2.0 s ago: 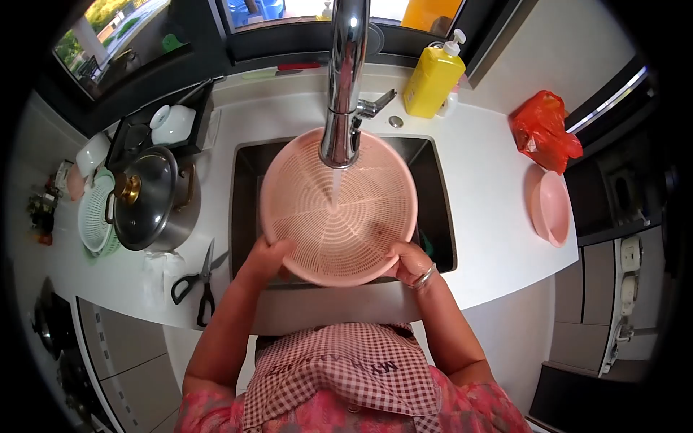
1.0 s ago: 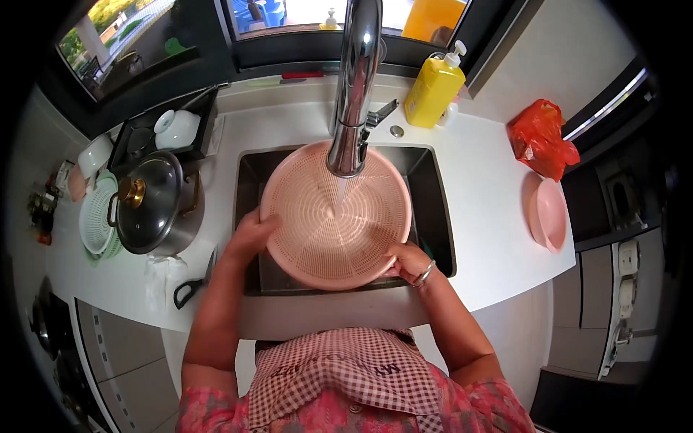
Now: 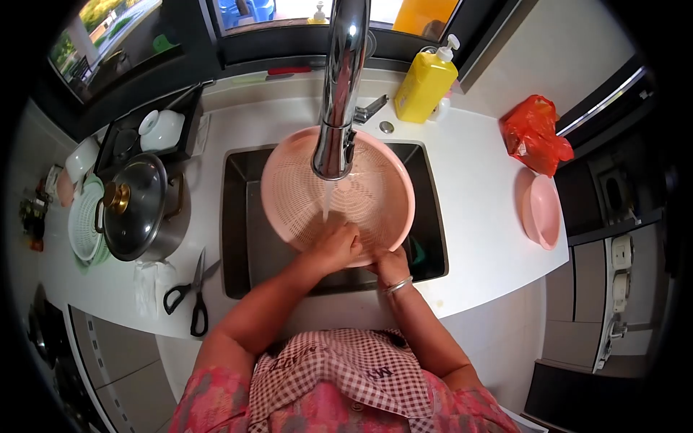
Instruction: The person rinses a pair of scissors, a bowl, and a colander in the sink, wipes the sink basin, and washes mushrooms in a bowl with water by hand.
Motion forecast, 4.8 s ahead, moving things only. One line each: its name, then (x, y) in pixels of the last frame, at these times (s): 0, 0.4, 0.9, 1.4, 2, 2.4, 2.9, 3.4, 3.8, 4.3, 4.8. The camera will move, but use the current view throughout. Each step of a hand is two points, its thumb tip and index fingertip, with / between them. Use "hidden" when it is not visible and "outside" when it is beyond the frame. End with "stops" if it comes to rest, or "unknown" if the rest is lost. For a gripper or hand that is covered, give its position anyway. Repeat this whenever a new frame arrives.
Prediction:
pink plastic colander: (338, 197) (405, 187) (345, 227) (338, 236) (346, 234) (346, 232) (336, 233) (328, 222) (362, 215) (342, 214) (342, 218)
left hand: (353, 237)/(349, 236) (286, 232)/(274, 239) (272, 236)/(263, 242) (272, 220)/(269, 216) (313, 212)/(312, 207) (335, 207)/(330, 206) (335, 202)/(331, 199) (305, 214)/(297, 209) (326, 235)/(330, 217) (292, 249)/(290, 242) (297, 253)/(277, 222)
right hand: (375, 248)/(375, 235) (418, 247)/(424, 231) (394, 266)/(382, 274) (394, 273)/(385, 279) (393, 265)/(389, 270) (391, 271)/(385, 271) (383, 267)/(379, 268) (377, 256)/(373, 259) (413, 239)/(409, 243) (430, 204)/(413, 195) (395, 237)/(382, 235)

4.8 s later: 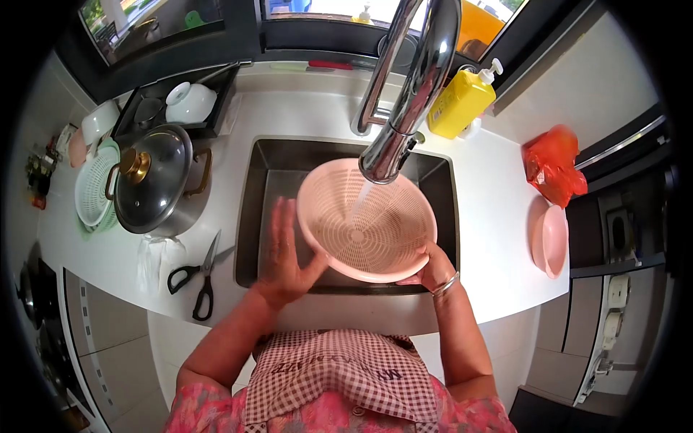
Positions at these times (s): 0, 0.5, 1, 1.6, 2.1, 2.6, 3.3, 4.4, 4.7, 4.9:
pink plastic colander: (367, 221) (352, 208) (322, 206) (350, 199) (341, 229) (441, 229) (491, 200) (495, 209) stops
sliced mushrooms: hidden (388, 228) (388, 228) (388, 228) (388, 228) (388, 228) (388, 228) (369, 226) (363, 228) (370, 225)
left hand: (325, 250)/(309, 216) (348, 199)/(352, 198) (317, 188)/(322, 178) (289, 184)/(308, 173) (282, 230)/(297, 224) (322, 236)/(321, 234) (321, 245)/(320, 246) (358, 220)/(360, 194) (352, 236)/(360, 210) (357, 237)/(365, 219)
right hand: (418, 247)/(403, 243) (436, 183)/(423, 176) (339, 206)/(351, 170) (418, 208)/(394, 211) (410, 233)/(399, 221) (504, 239)/(487, 229) (490, 254)/(512, 233) (470, 257)/(499, 261) stops

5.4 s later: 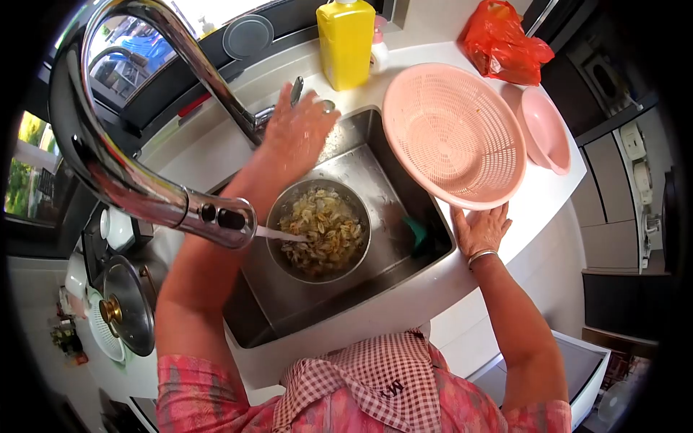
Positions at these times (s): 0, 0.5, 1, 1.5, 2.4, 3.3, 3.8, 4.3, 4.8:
chrome faucet lever: (296, 93) (281, 86) stops
left hand: (314, 128)/(324, 115) (331, 214)/(331, 195) (334, 228)/(328, 221) (330, 250)/(320, 223) (341, 233)/(340, 226) (333, 224)/(323, 219) (327, 255)/(309, 223) (330, 229)/(316, 218) (333, 236)/(332, 222)

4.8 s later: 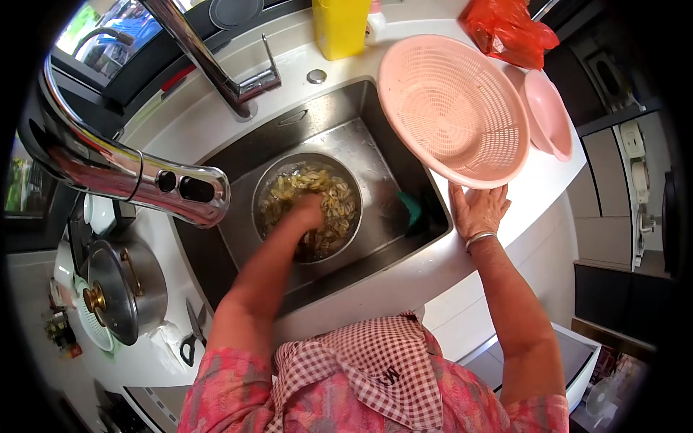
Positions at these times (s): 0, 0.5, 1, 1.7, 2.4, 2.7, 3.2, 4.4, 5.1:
left hand: (322, 213)/(322, 198) (316, 216)/(299, 183) (329, 221)/(314, 207) (334, 216)/(328, 208) (320, 216)/(316, 195) (330, 202)/(319, 204) (322, 233)/(305, 204) (326, 220)/(313, 203) (333, 220)/(328, 213)

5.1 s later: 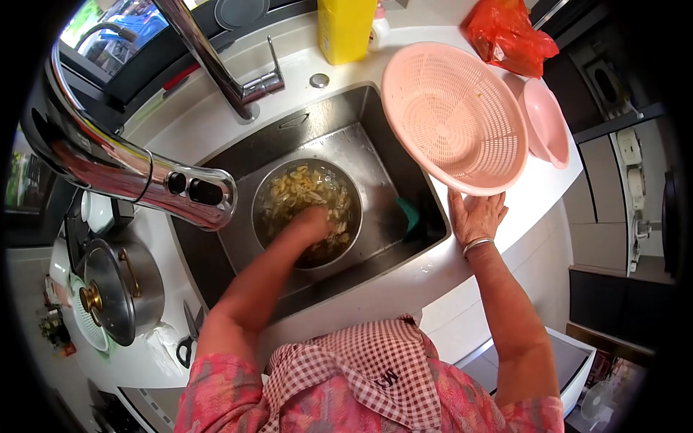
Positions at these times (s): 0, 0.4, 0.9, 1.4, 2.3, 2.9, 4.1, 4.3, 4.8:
left hand: (331, 224)/(327, 217) (334, 216)/(325, 189) (336, 223)/(325, 214) (317, 228)/(304, 201) (324, 247)/(311, 219) (338, 224)/(330, 190) (324, 227)/(317, 214) (331, 221)/(320, 207) (332, 226)/(333, 213)

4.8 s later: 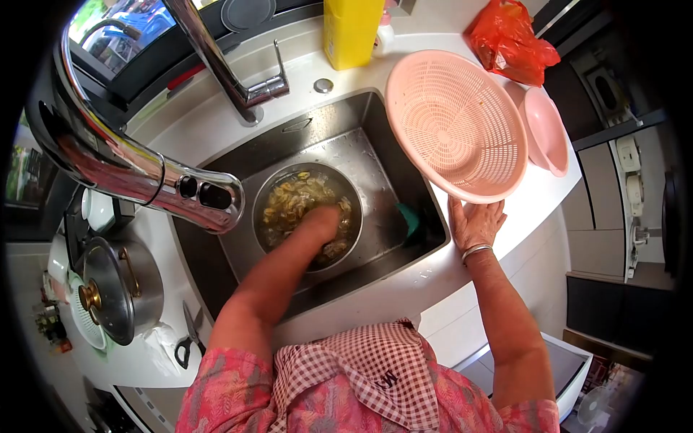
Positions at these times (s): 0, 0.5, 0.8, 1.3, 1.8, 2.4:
left hand: (333, 230)/(333, 217) (338, 232)/(341, 202) (320, 231)/(315, 204) (328, 220)/(316, 213) (326, 245)/(309, 214) (337, 225)/(327, 188)

